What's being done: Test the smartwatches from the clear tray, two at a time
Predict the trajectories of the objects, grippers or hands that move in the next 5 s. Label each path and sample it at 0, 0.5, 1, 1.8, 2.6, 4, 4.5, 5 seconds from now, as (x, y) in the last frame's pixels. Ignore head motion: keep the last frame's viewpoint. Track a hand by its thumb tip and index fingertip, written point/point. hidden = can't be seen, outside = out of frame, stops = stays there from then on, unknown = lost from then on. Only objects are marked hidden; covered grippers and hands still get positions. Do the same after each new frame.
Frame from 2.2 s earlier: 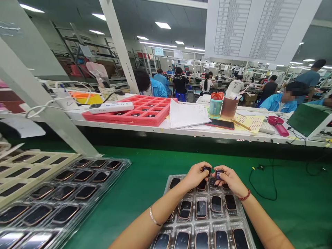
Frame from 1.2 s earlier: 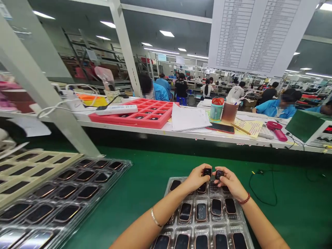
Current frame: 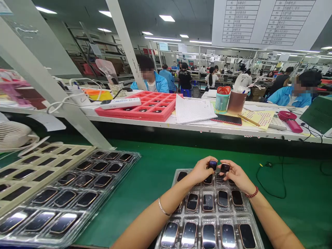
left hand: (214, 171)/(218, 163) (211, 172)/(219, 163) (214, 170)/(218, 163) (217, 164)/(219, 165) (215, 170)/(218, 164) (215, 171)/(218, 163) (216, 169)/(220, 162) (217, 164)/(221, 166)
right hand: (225, 172)/(221, 162) (226, 174)/(221, 162) (225, 171)/(221, 163) (226, 168)/(221, 164) (224, 172)/(221, 163) (225, 171)/(223, 163) (224, 172)/(223, 166) (227, 166)/(226, 168)

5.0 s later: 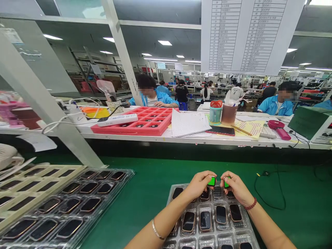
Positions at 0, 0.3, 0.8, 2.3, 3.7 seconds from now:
rose-gold smartwatch: (212, 181) (210, 178) (210, 177) (209, 174) (211, 179)
rose-gold smartwatch: (227, 182) (224, 179) (224, 179) (223, 173) (224, 180)
left hand: (213, 176)/(217, 178) (210, 183)/(215, 173) (211, 183)/(215, 173) (212, 177)/(212, 172) (212, 187)/(217, 174)
right hand: (223, 177)/(222, 179) (222, 181)/(219, 172) (221, 184)/(219, 172) (225, 178)/(221, 171) (220, 184)/(219, 178)

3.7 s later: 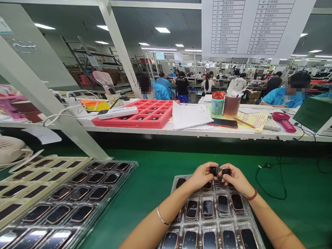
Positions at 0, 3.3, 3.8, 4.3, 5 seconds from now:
rose-gold smartwatch: (214, 171) (192, 187) (179, 212) (191, 201) (200, 179)
rose-gold smartwatch: (226, 172) (209, 188) (233, 195) (244, 201) (213, 180)
left hand: (214, 178)/(219, 167) (195, 196)/(198, 181) (166, 248)/(186, 201) (189, 211)/(199, 180) (203, 185)/(206, 174)
right hand: (222, 176)/(221, 170) (211, 188)/(207, 177) (239, 209)/(225, 180) (229, 190)/(220, 168) (213, 183)/(209, 174)

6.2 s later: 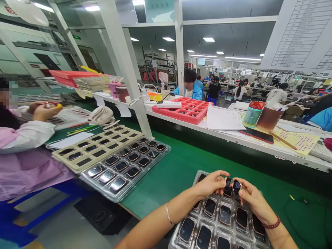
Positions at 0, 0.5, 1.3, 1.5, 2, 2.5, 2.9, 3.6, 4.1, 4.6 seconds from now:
rose-gold smartwatch: (228, 183) (229, 183) (225, 182) (227, 185) (242, 196) (242, 196) (242, 196) hidden hidden hidden
rose-gold smartwatch: (237, 186) (238, 186) (244, 189) (252, 189) (259, 200) (258, 203) hidden hidden hidden hidden
rose-gold smartwatch: (196, 204) (196, 204) (196, 204) (196, 204) (196, 204) (200, 198) (219, 173) (223, 173) (223, 174) (221, 177)
rose-gold smartwatch: (210, 207) (210, 207) (210, 207) (210, 207) (210, 207) (213, 211) (236, 182) (234, 178) (234, 178) (236, 182)
left hand: (229, 184)/(230, 176) (229, 183)/(230, 178) (229, 190)/(231, 180) (232, 186)/(233, 183) (229, 188)/(234, 190) (200, 210)/(204, 205) (220, 169)/(224, 170) (223, 173)/(226, 165) (223, 180)/(227, 169) (224, 171)/(226, 173)
right hand: (239, 191)/(234, 180) (239, 192)/(233, 180) (239, 193)/(235, 181) (250, 184)/(244, 181) (263, 200)/(258, 191) (216, 216)/(211, 216) (232, 181)/(234, 181) (237, 181)/(232, 173) (234, 181)/(231, 171) (236, 177)/(231, 177)

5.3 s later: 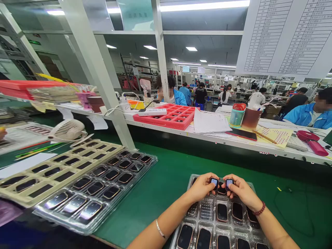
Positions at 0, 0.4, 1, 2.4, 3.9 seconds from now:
left hand: (218, 185)/(219, 180) (216, 186)/(219, 180) (217, 182)/(218, 181) (214, 177)/(218, 179) (215, 185)/(219, 180)

